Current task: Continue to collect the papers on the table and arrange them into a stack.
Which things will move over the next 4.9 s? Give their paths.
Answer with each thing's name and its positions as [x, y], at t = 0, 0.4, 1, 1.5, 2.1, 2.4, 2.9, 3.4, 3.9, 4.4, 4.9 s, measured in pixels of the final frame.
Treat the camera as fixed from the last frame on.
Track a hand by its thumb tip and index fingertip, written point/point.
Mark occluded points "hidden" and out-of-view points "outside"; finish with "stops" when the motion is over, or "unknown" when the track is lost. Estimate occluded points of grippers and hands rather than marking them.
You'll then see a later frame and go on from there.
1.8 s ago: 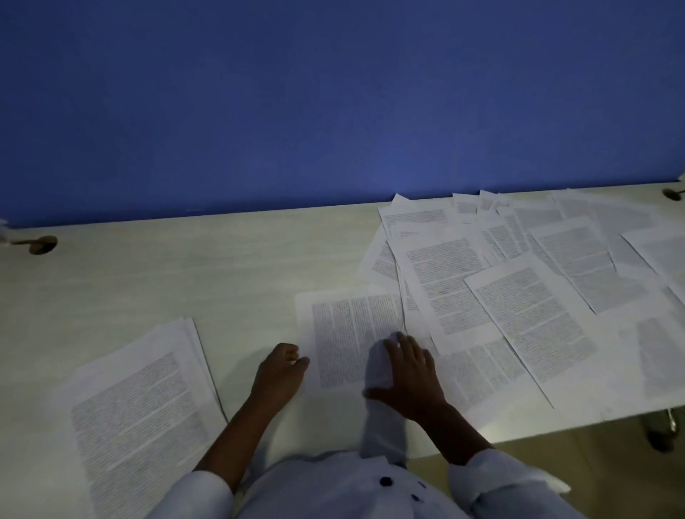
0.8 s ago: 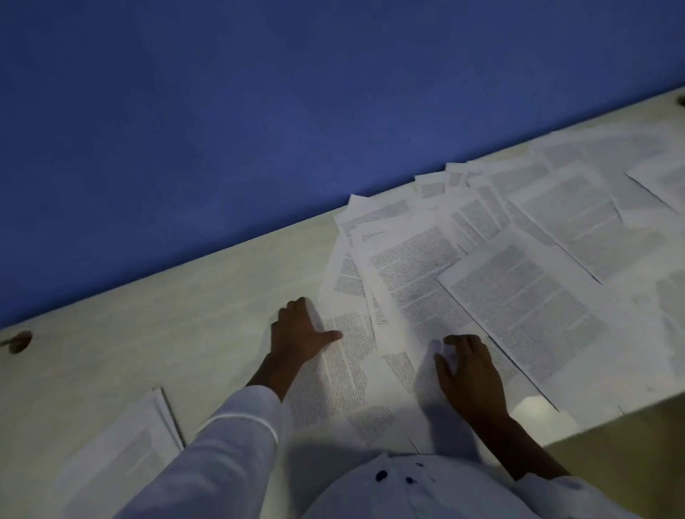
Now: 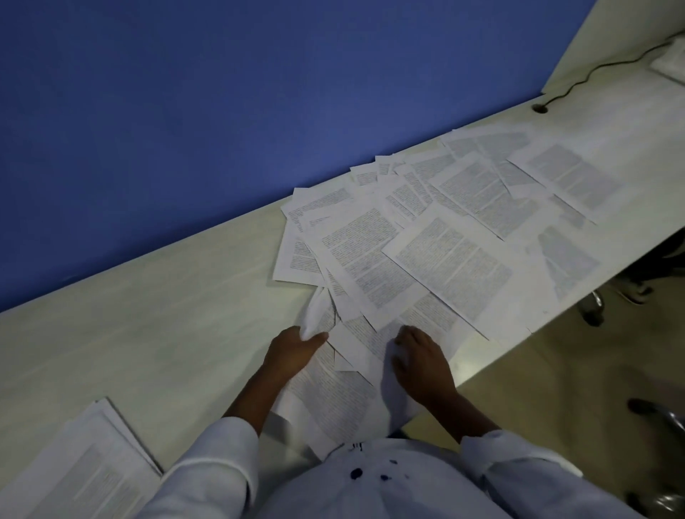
first bunch of printed papers: [348, 375] [342, 386] [377, 382] [391, 386] [340, 415] [355, 403] [340, 386] [267, 375] [154, 361] outside outside
left hand: [329, 335]/[317, 343] [301, 383]/[297, 373] [355, 364]/[341, 357] [354, 380]/[329, 377] [307, 486]/[291, 467] [325, 453]/[320, 441] [277, 389]/[301, 396] [230, 396]/[226, 380] [124, 448]/[95, 426] outside outside
right hand: [396, 362]/[399, 344] [424, 383]/[450, 375] [422, 386]/[439, 388] [448, 366]/[445, 351] [399, 378]/[375, 355] [385, 320]/[373, 302] [378, 330]/[367, 315] [307, 337]/[303, 320] [274, 346]/[233, 360] outside [230, 475]/[236, 478]

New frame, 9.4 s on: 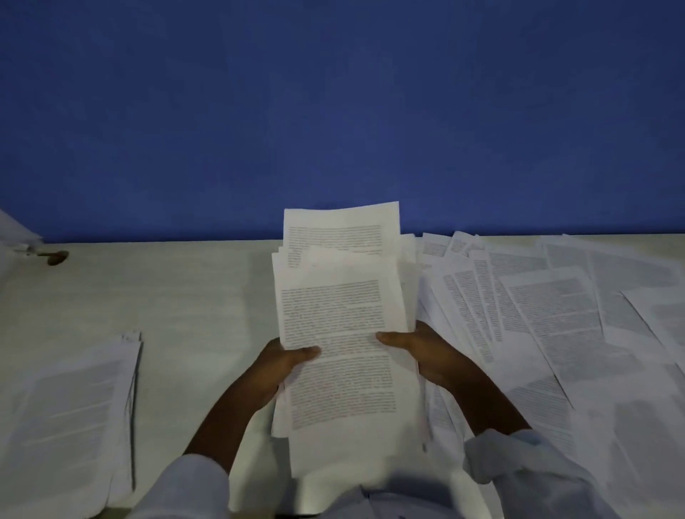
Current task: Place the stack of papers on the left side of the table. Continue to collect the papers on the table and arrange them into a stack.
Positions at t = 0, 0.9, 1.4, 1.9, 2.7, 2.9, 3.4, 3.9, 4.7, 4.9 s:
second bunch of printed papers: [345, 342] [302, 245] [266, 319] [272, 395] [88, 439] [68, 446] [129, 363] stops
left hand: [323, 349]/[325, 333] [240, 273]/[225, 246] [207, 328]/[215, 304] [203, 386]/[226, 373] [8, 469]/[18, 452] outside [120, 409]/[125, 402] [271, 391]/[272, 384] [402, 340]/[394, 330] [425, 317]/[406, 307]
right hand: [377, 336]/[370, 321] [385, 293]/[344, 296] [347, 311]/[331, 318] [295, 350]/[283, 350] [100, 468]/[79, 464] [77, 477]/[80, 462] [227, 436]/[225, 442] [342, 457]/[335, 462] [486, 363]/[486, 372] [493, 366]/[491, 371]

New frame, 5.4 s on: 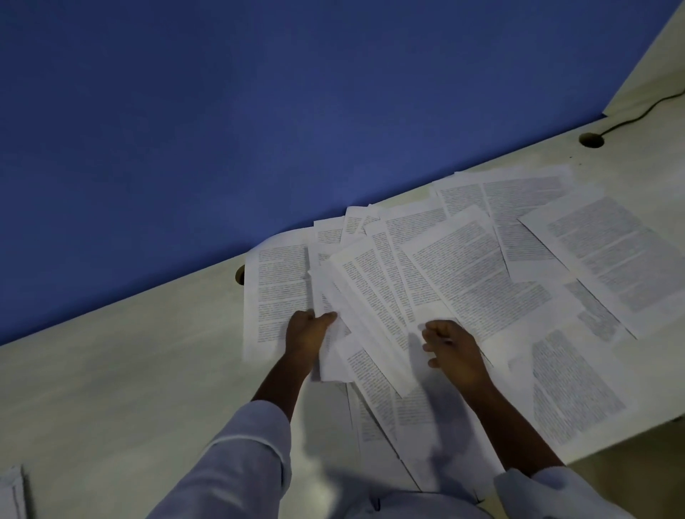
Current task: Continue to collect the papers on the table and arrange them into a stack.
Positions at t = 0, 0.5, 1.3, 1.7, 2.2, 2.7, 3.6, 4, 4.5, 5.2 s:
third bunch of printed papers: [375, 316] [375, 320] [347, 341] [358, 345] [341, 346] [281, 359] [238, 400] [173, 410] [182, 407] [217, 444]
left hand: [336, 313]/[331, 312] [367, 323]/[356, 315] [303, 323]/[311, 321] [346, 362]/[335, 356] [301, 368]/[286, 363] [225, 402]/[224, 378] [202, 421]/[204, 407] [121, 454]/[134, 426] [147, 452]/[157, 410] [181, 461]/[194, 434]
right hand: [425, 331]/[425, 328] [430, 327]/[429, 324] [417, 339]/[419, 337] [413, 344]/[411, 344] [423, 351]/[424, 345] [333, 328]/[331, 316] [312, 373]/[330, 396] [237, 363]/[244, 358] [208, 392]/[209, 354] [243, 411]/[248, 388]

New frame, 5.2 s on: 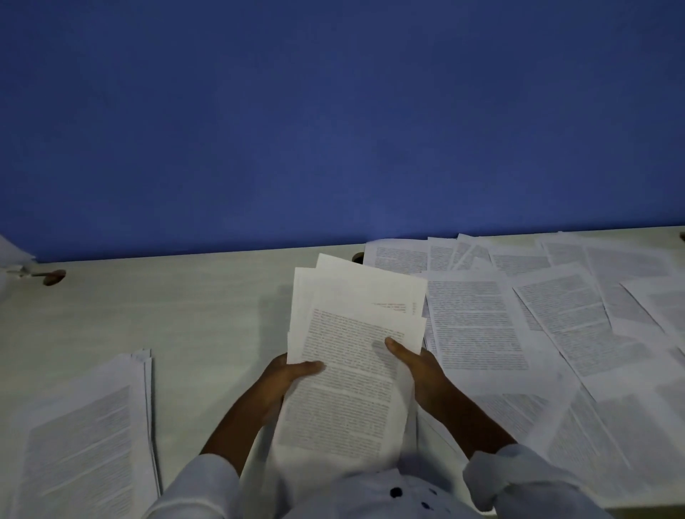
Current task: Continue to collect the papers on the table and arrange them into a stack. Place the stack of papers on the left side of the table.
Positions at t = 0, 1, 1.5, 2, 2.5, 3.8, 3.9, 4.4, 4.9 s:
third bunch of printed papers: [348, 369] [315, 266] [334, 366] [331, 369] [292, 402] [99, 431] stops
left hand: [325, 369]/[329, 356] [305, 278]/[293, 264] [295, 351]/[305, 337] [290, 364]/[298, 355] [241, 416]/[248, 404] [113, 456]/[117, 449] [161, 441]/[163, 433] [299, 389]/[304, 381] [372, 331]/[360, 320]
right hand: [384, 345]/[381, 333] [422, 284]/[404, 267] [397, 328]/[364, 337] [366, 330]/[354, 330] [299, 397]/[294, 388] [228, 431]/[228, 435] [257, 427]/[255, 431] [405, 416]/[400, 418] [422, 378]/[453, 350]

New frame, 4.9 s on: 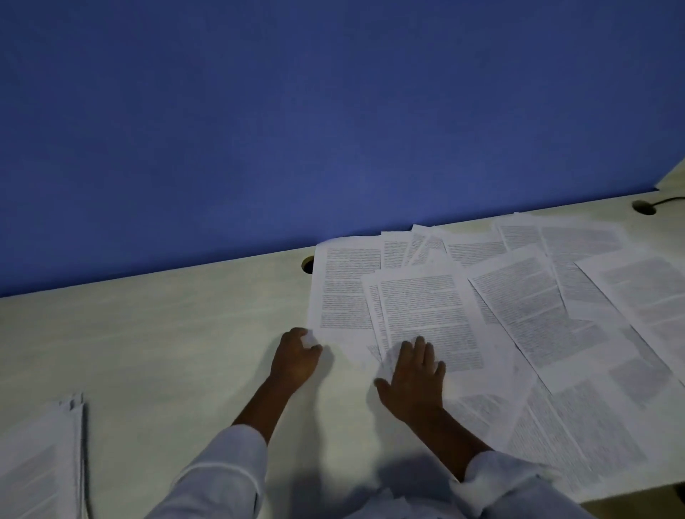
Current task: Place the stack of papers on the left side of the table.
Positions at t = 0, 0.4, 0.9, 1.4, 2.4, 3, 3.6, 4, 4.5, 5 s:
fourth bunch of printed papers: [412, 310] [414, 312] [407, 314] [416, 313] [399, 310] [416, 312] [322, 295] [312, 295] [313, 328] [295, 367]
left hand: [320, 348]/[308, 335] [342, 306]/[305, 305] [366, 322]/[330, 308] [365, 307]/[351, 315] [387, 309]/[381, 303] [411, 307]/[400, 301] [302, 319]/[295, 305] [282, 341]/[280, 320] [268, 371]/[273, 350] [270, 383]/[262, 366]
right hand: [376, 391]/[407, 356] [407, 386]/[416, 358] [442, 343]/[443, 348] [394, 395]/[420, 363] [397, 333]/[396, 336] [480, 324]/[475, 331] [448, 311]/[453, 335] [359, 280]/[361, 259] [345, 322]/[346, 301] [318, 340]/[323, 324]

